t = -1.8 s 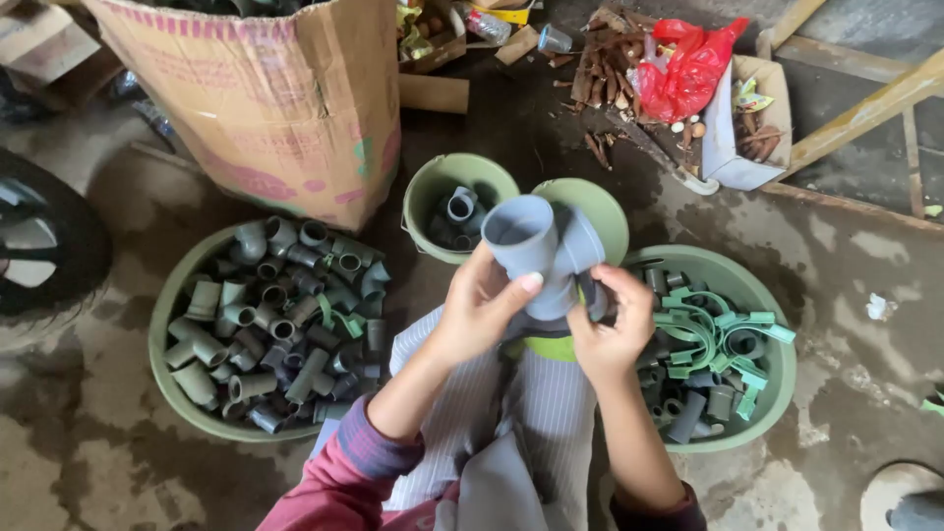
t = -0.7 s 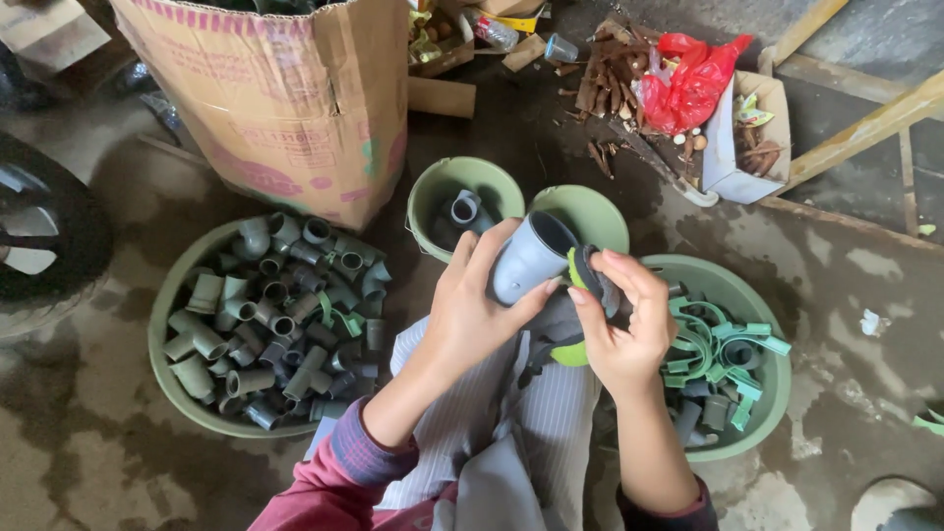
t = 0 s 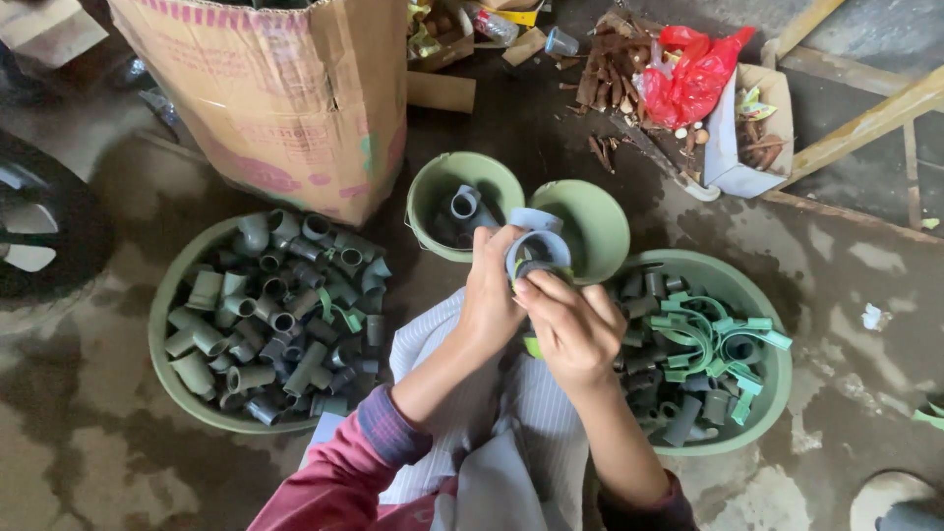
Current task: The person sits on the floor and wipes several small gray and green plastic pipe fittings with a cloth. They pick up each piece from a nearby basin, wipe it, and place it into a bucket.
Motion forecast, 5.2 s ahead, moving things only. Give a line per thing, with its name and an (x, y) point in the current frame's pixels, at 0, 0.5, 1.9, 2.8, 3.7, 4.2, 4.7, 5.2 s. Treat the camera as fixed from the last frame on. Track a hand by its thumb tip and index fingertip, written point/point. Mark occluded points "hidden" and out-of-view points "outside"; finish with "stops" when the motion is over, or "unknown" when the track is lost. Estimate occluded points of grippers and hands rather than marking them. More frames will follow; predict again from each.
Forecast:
light blue-gray tee pipe fitting: (537, 251) (536, 269) (520, 238) (527, 246) (530, 237) (524, 243) (522, 230) (514, 244)
dark gray and lime green cloth: (543, 302) (552, 303) (568, 309) (560, 313) (546, 301) (550, 308) (533, 297) (574, 287)
left hand: (545, 273)/(521, 230) (559, 295)/(540, 245) (501, 264)/(500, 211) (492, 261)/(504, 204) (534, 238)/(520, 234) (521, 233)/(517, 242) (519, 230)/(511, 229) (495, 224)/(511, 257)
right hand: (521, 288)/(515, 287) (558, 281)/(556, 271) (599, 290)/(637, 276) (567, 299)/(594, 283) (550, 287)/(546, 257) (547, 289)/(537, 239) (538, 279)/(547, 243) (580, 263)/(636, 211)

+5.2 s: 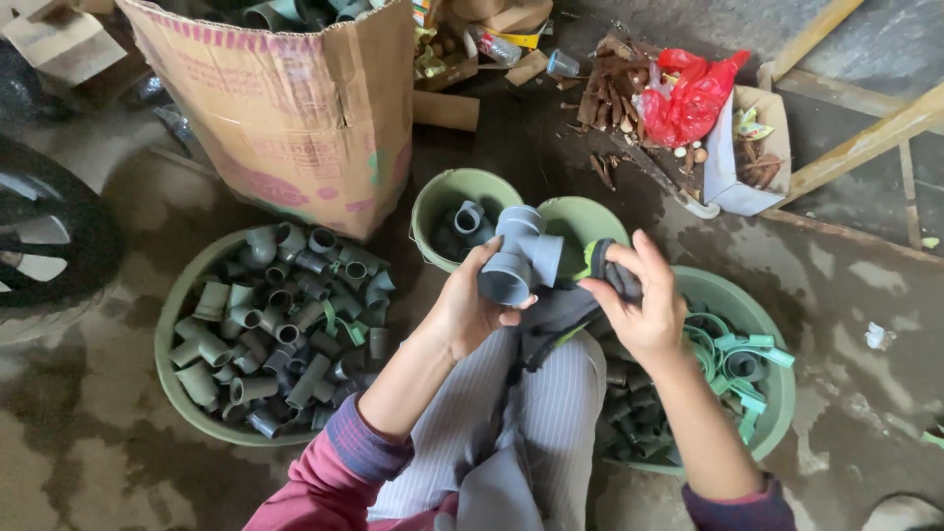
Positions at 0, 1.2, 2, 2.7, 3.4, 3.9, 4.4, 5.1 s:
light blue-gray tee pipe fitting: (518, 257) (525, 252) (526, 262) (528, 243) (516, 246) (516, 261) (494, 230) (457, 231)
dark gray and lime green cloth: (575, 299) (534, 330) (537, 330) (537, 291) (538, 277) (522, 273) (517, 323) (488, 288)
left hand: (499, 237)/(514, 269) (516, 289)/(509, 209) (483, 230)/(511, 202) (516, 245)/(501, 226) (507, 238)/(472, 205) (484, 227)/(501, 225) (462, 226)/(467, 212) (457, 226)/(436, 238)
right hand: (582, 276)/(636, 227) (549, 312)/(569, 298) (566, 284)/(559, 273) (543, 274)/(563, 230) (523, 305)/(540, 257) (525, 297)/(511, 255) (528, 253)/(535, 254) (478, 253)/(483, 264)

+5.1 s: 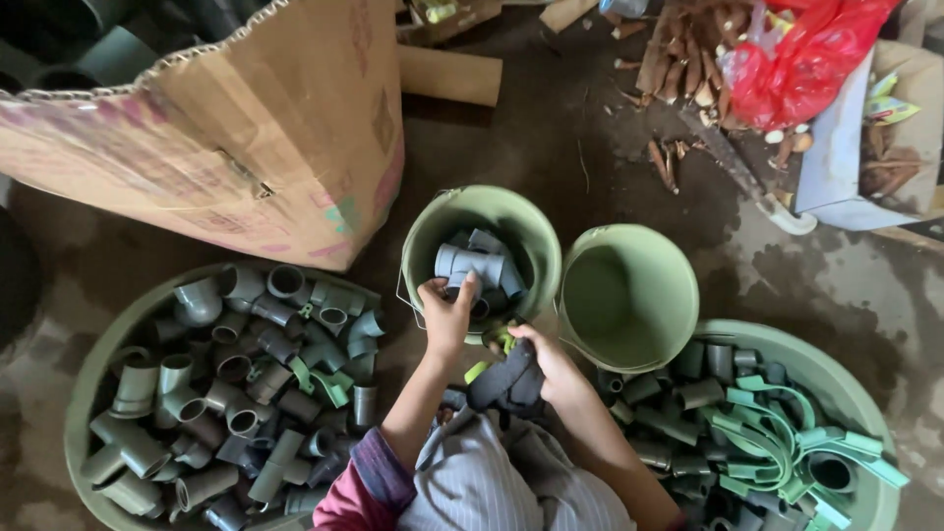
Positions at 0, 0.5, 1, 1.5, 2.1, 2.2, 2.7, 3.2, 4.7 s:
light blue-gray tee pipe fitting: (470, 271) (489, 276) (485, 292) stops
dark gray and lime green cloth: (509, 375) (512, 370) (408, 367) (290, 420) (270, 474) (280, 512) outside outside outside
slim gray tee pipe fitting: hidden hidden hidden hidden (188, 437) (189, 452) outside outside outside
left hand: (469, 277)/(442, 284) (476, 303)/(459, 293) (371, 385)/(366, 379) (248, 424)/(221, 408) (234, 485)/(193, 464) (243, 504)/(201, 485) outside outside outside
right hand: (497, 324)/(503, 335) (517, 340)/(523, 342) (348, 347)/(362, 361) (253, 421)/(246, 394) (238, 474)/(221, 435) (248, 501)/(221, 456) outside outside outside

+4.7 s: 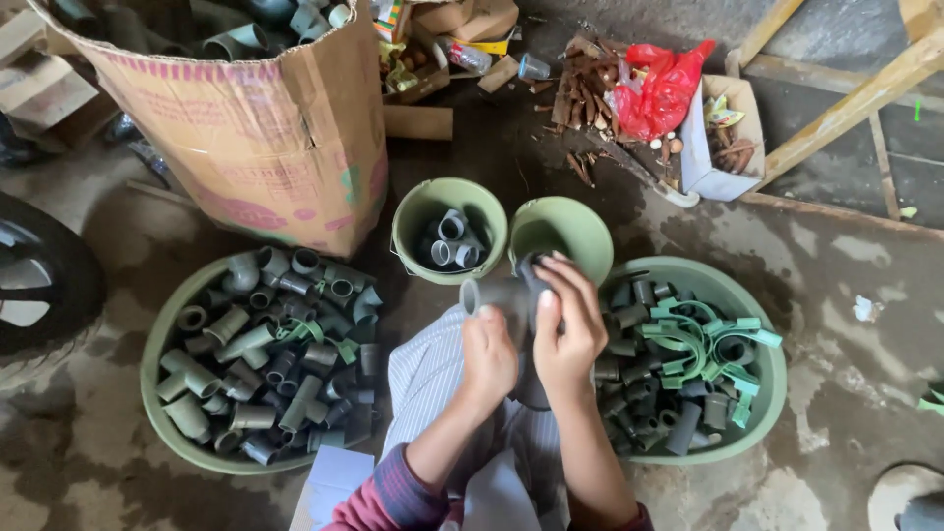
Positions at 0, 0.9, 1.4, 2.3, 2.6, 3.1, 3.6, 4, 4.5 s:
dark gray and lime green cloth: (534, 324) (503, 288) (522, 284) (528, 313) (520, 305) (524, 321) (529, 312) (520, 324) (556, 300)
slim gray tee pipe fitting: (499, 299) (483, 268) (488, 277) (488, 296) (493, 299) (511, 343) (524, 330) (523, 318) (522, 313)
left hand: (490, 308)/(509, 343) (460, 263)/(506, 258) (458, 289)/(492, 304) (471, 304)/(509, 306) (479, 327)/(498, 282) (466, 306)/(509, 293) (489, 300)/(508, 252) (485, 287)/(510, 246) (479, 301)/(511, 270)
right hand: (549, 290)/(536, 268) (487, 319)/(484, 284) (514, 306)/(519, 268) (552, 289)/(543, 260) (530, 314)/(523, 273) (552, 357)/(510, 311) (573, 333)/(531, 294) (558, 357)/(517, 310) (603, 259)/(553, 250)

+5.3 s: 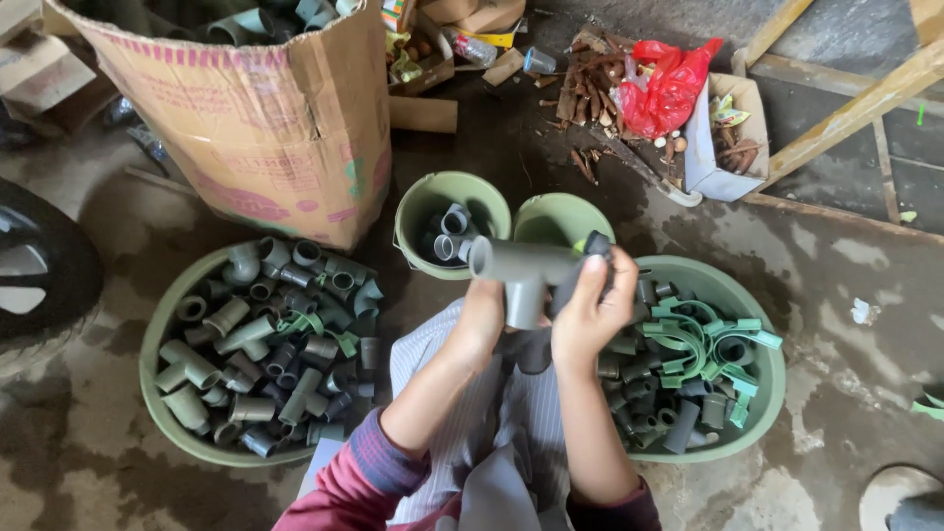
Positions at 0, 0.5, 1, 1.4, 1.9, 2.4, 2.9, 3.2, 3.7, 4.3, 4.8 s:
dark gray and lime green cloth: (561, 302) (555, 317) (529, 263) (530, 256) (536, 295) (548, 332) (540, 277) (535, 304) (536, 307) (524, 307) (539, 333)
slim gray tee pipe fitting: (524, 271) (507, 260) (496, 270) (503, 264) (516, 269) (547, 278) (509, 263) (517, 268) (512, 275) (480, 273) (512, 272)
left hand: (507, 265)/(526, 252) (532, 298)/(496, 239) (472, 265)/(493, 267) (494, 269)/(500, 251) (493, 274)/(509, 260) (536, 295)/(538, 261) (490, 257)/(518, 266) (500, 282)/(507, 255) (479, 272)/(504, 267) (452, 257)/(502, 279) (528, 294)/(503, 244)
right hand: (599, 256)/(603, 245) (609, 251)/(606, 245) (529, 272)/(526, 252) (536, 255)/(538, 233) (538, 263)/(553, 238) (582, 256)/(564, 260) (525, 268)/(540, 244) (553, 240)/(550, 234) (543, 272)/(543, 259) (521, 297)/(546, 273) (550, 265)/(554, 244)

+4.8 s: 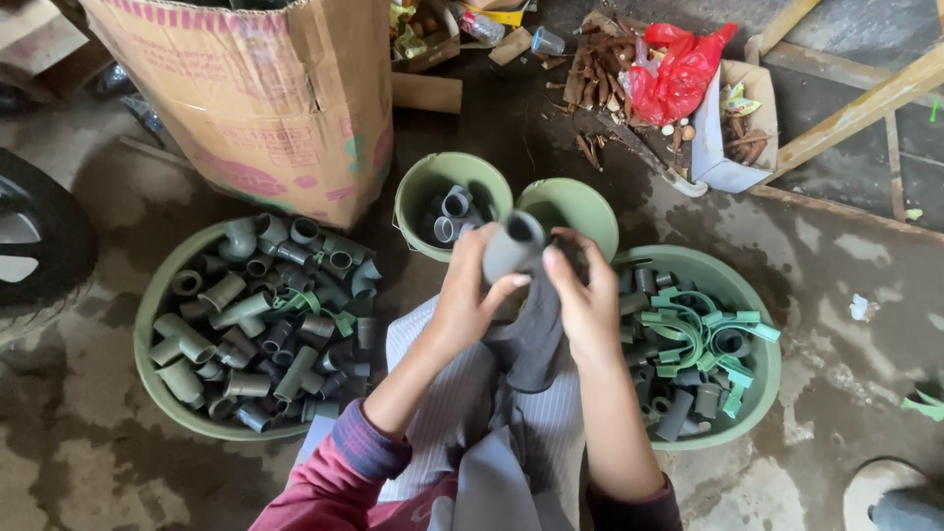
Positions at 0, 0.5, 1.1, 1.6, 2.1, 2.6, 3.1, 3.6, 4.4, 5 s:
dark gray and lime green cloth: (538, 317) (557, 314) (550, 315) (559, 314) (555, 310) (556, 308) (562, 311) (545, 317) (554, 317) (562, 310)
slim gray tee pipe fitting: (513, 254) (523, 292) (522, 297) (518, 262) (517, 266) (529, 256) (528, 261) (515, 254) (529, 261) (527, 262)
left hand: (529, 277)/(505, 225) (507, 295)/(531, 253) (510, 286)/(531, 274) (489, 261)/(512, 230) (522, 291)/(499, 218) (537, 282)/(511, 208) (549, 304)/(509, 214) (532, 294)/(497, 209) (541, 305)/(527, 219) (531, 308)/(516, 218)
right hand: (552, 248)/(558, 227) (571, 260)/(582, 221) (564, 270)/(578, 242) (556, 289)/(588, 249) (561, 278)/(589, 246) (560, 267)/(597, 241) (582, 258)/(608, 248) (518, 316)/(543, 284) (536, 306)/(557, 280) (554, 288)/(572, 265)

